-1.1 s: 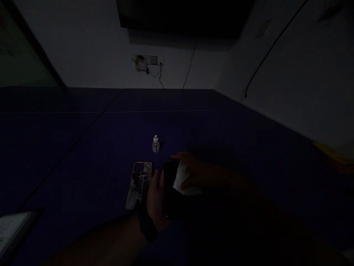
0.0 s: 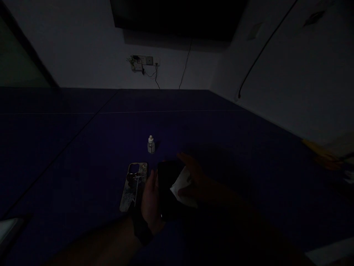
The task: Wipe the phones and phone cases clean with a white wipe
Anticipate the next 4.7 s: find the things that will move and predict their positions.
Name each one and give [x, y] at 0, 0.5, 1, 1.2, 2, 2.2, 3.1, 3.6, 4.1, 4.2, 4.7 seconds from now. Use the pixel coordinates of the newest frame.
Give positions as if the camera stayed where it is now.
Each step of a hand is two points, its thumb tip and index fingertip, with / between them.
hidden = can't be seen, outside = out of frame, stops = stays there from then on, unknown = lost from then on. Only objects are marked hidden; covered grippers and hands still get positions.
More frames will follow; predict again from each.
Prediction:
white wipe: [183, 188] [177, 194] [176, 189] [184, 187] [183, 190] [175, 192] [176, 193] [177, 191] [183, 187] [186, 192] [185, 193]
right hand: [173, 195]/[174, 157] [172, 201]/[169, 163] [171, 194]/[170, 162] [173, 194]/[172, 162] [176, 196]/[172, 165] [169, 195]/[168, 166] [171, 202]/[168, 169] [171, 202]/[168, 168] [176, 197]/[173, 165] [180, 206]/[172, 168] [178, 209]/[171, 169]

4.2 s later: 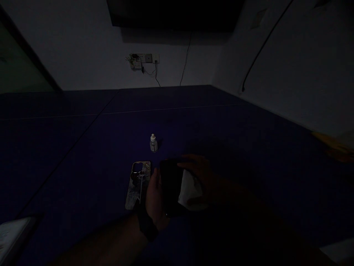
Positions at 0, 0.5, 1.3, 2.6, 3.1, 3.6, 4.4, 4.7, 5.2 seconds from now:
white wipe: [190, 190] [189, 191] [182, 185] [175, 199] [173, 201] [174, 194] [181, 183] [176, 177] [178, 174]
left hand: [161, 167]/[175, 162] [160, 167]/[175, 163] [160, 167]/[176, 162] [155, 169]/[167, 164] [156, 168]/[169, 164] unknown
right hand: [184, 203]/[176, 166] [183, 207]/[174, 167] [175, 196]/[174, 163] [169, 210]/[167, 169] [167, 209]/[163, 170] [167, 203]/[163, 169] [172, 194]/[172, 163] [169, 177]/[172, 157] [172, 175]/[173, 157]

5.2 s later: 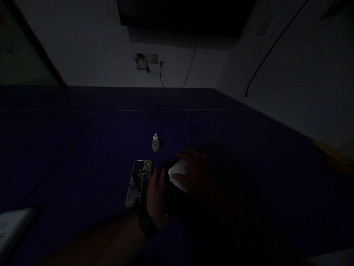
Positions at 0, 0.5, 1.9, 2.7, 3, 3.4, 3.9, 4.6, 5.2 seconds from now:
white wipe: [179, 175] [178, 184] [174, 191] [181, 190] [188, 190] [192, 194] [185, 195] [189, 184] [180, 187]
right hand: [173, 175]/[175, 157] [170, 188]/[170, 165] [167, 203]/[167, 171] [174, 200]/[172, 168] [178, 203]/[174, 169] [185, 207]/[176, 171] [180, 205]/[175, 169] [180, 188]/[181, 160] [176, 187]/[176, 164]

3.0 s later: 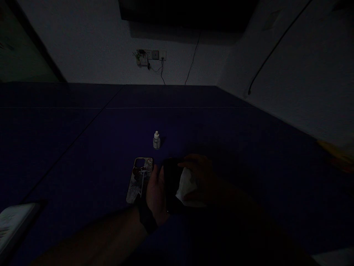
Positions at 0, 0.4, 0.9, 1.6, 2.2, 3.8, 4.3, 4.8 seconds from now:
white wipe: [188, 188] [193, 191] [185, 192] [189, 182] [180, 185] [191, 175] [188, 171] [186, 168]
left hand: [159, 164]/[174, 159] [160, 163]/[175, 159] [161, 163]/[175, 160] [163, 163]/[176, 159] [163, 164]/[177, 160] [168, 165]/[181, 160] [170, 165]/[183, 161] [171, 166]/[186, 163]
right hand: [178, 200]/[174, 166] [185, 203]/[176, 168] [180, 202]/[176, 166] [180, 185]/[182, 158] [177, 184]/[176, 162] [182, 170]/[186, 169] unknown

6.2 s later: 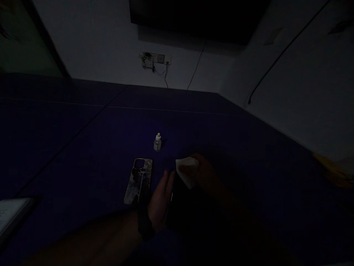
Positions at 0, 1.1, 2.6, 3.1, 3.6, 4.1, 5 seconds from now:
black smartphone: [180, 198] [181, 197] [177, 196] [177, 194] stops
white wipe: [186, 171] [190, 170] [186, 180] [191, 176] [183, 182] [187, 189] [184, 180]
left hand: [169, 169]/[186, 167] [167, 169]/[183, 168] [167, 168]/[181, 165] stops
right hand: [177, 168]/[184, 163] [180, 170]/[186, 163] [180, 175]/[186, 168] [180, 175]/[185, 166] [177, 182]/[180, 168] [177, 194]/[178, 162] [176, 184]/[182, 156]

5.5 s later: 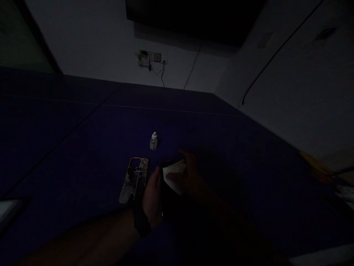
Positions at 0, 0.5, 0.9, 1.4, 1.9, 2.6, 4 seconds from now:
white wipe: [174, 176] [170, 184] [170, 180] [169, 182] [170, 184] [175, 182] [170, 185]
right hand: [167, 178]/[179, 152] [161, 190]/[173, 154] [165, 182]/[175, 155] [163, 187]/[173, 157] [162, 190]/[171, 159] [166, 187]/[175, 155] [164, 191]/[170, 160]

